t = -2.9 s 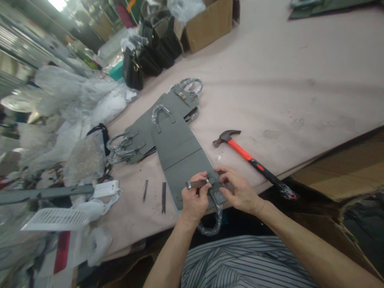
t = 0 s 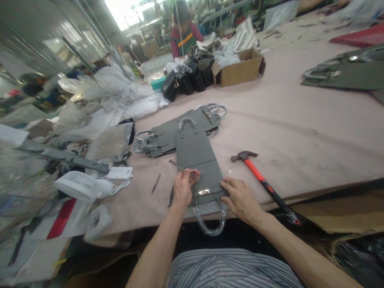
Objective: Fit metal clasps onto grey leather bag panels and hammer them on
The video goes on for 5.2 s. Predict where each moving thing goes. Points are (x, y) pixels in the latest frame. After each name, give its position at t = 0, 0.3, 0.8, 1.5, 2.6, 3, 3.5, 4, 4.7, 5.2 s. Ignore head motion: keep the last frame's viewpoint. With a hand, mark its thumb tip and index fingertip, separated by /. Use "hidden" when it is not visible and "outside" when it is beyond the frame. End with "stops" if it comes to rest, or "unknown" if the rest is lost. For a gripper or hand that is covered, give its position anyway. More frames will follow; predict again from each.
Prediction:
two-pronged metal punch: (182, 169) (151, 179) (152, 189) stops
flat dark metal chisel: (171, 197) (171, 197) (171, 197) (171, 197) (165, 184) (180, 181) (181, 187) (191, 196) stops
left hand: (188, 170)/(193, 173) (157, 184)/(157, 190) (194, 196)/(196, 197) (188, 205)/(195, 204) (172, 186)/(168, 187) (189, 184)/(184, 182) (189, 189)/(187, 185) (197, 196)/(195, 192) stops
right hand: (224, 196)/(220, 185) (225, 195)/(219, 184) (219, 189)/(215, 191) (227, 194)/(217, 198) (216, 186)/(210, 184) stops

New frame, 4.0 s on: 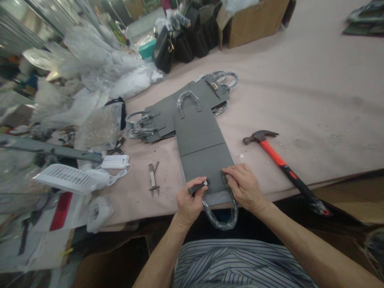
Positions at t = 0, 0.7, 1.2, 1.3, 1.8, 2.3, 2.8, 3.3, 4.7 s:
flat dark metal chisel: (197, 187) (199, 186) (200, 187) (200, 187) (197, 187) (194, 180) (198, 186) (201, 187) (208, 183)
left hand: (204, 187)/(202, 183) (204, 185)/(204, 182) (205, 186)/(205, 183) (206, 186)/(206, 183) (204, 182)/(201, 185) (200, 180)/(199, 176) (205, 185)/(203, 183) (206, 186)/(206, 184) (210, 183)/(214, 182)
right hand: (229, 175)/(220, 172) (229, 176)/(221, 173) (229, 175)/(222, 173) (229, 175)/(222, 172) (229, 175)/(223, 173) (229, 175)/(222, 173) (229, 175)/(222, 173) (229, 175)/(222, 173) (278, 165)/(278, 160)

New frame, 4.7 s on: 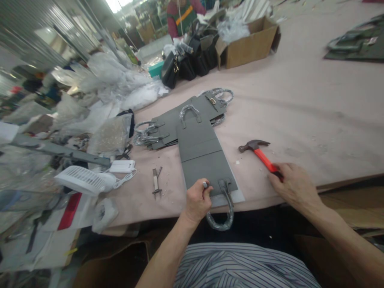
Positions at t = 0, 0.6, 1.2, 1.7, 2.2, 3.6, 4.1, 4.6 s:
red-handled claw hammer: (275, 170) (270, 170) (282, 201) (252, 203) (258, 169) (265, 174) stops
right hand: (269, 171)/(269, 166) (261, 166)/(264, 176) (257, 203)/(258, 203) (245, 210)/(262, 219) (252, 171)/(253, 167) (220, 187)/(214, 177) stops

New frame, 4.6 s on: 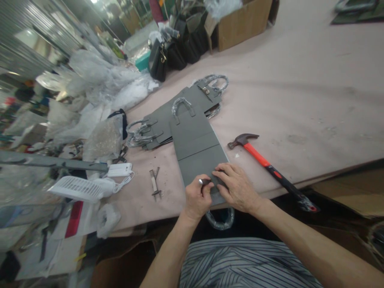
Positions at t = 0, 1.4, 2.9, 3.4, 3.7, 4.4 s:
red-handled claw hammer: (268, 166) (268, 166) (267, 166) (302, 195) hidden (257, 161)
right hand: (219, 184)/(212, 175) (220, 185)/(213, 176) (257, 171)/(266, 181) (274, 204)/(289, 208) (305, 208)/(313, 212) (245, 168)/(244, 157)

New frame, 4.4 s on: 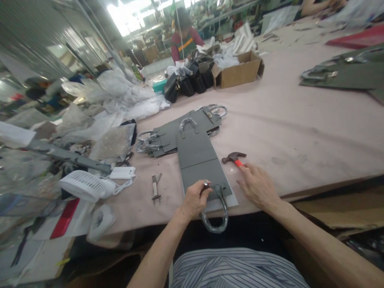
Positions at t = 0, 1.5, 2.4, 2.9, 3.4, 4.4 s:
red-handled claw hammer: (247, 175) (252, 179) (252, 179) (252, 179) (254, 181) (257, 192)
flat dark metal chisel: (205, 186) (171, 187) stops
thin metal hole punch: (160, 178) hidden (198, 184) (204, 187) stops
left hand: (208, 189)/(211, 186) (159, 177)/(159, 177) (198, 180)/(198, 182) (204, 188)/(207, 188) stops
right hand: (237, 180)/(237, 171) (215, 190)/(211, 179) (215, 192)/(211, 179) (215, 192)/(211, 180) (255, 184)/(256, 184) (253, 197)/(261, 204)

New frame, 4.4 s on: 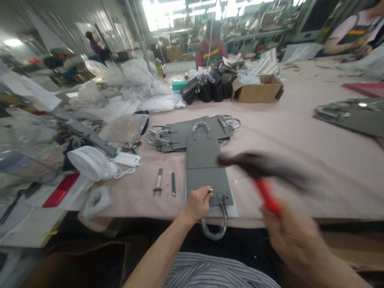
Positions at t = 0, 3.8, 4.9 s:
red-handled claw hammer: (271, 206) hidden (257, 200)
thin metal hole punch: (210, 191) (135, 177) (135, 177)
left hand: (210, 193)/(213, 195) (139, 241)/(144, 234) (171, 141)/(173, 143)
right hand: (267, 210)/(271, 219) (206, 190)/(205, 182) (214, 191)/(213, 181)

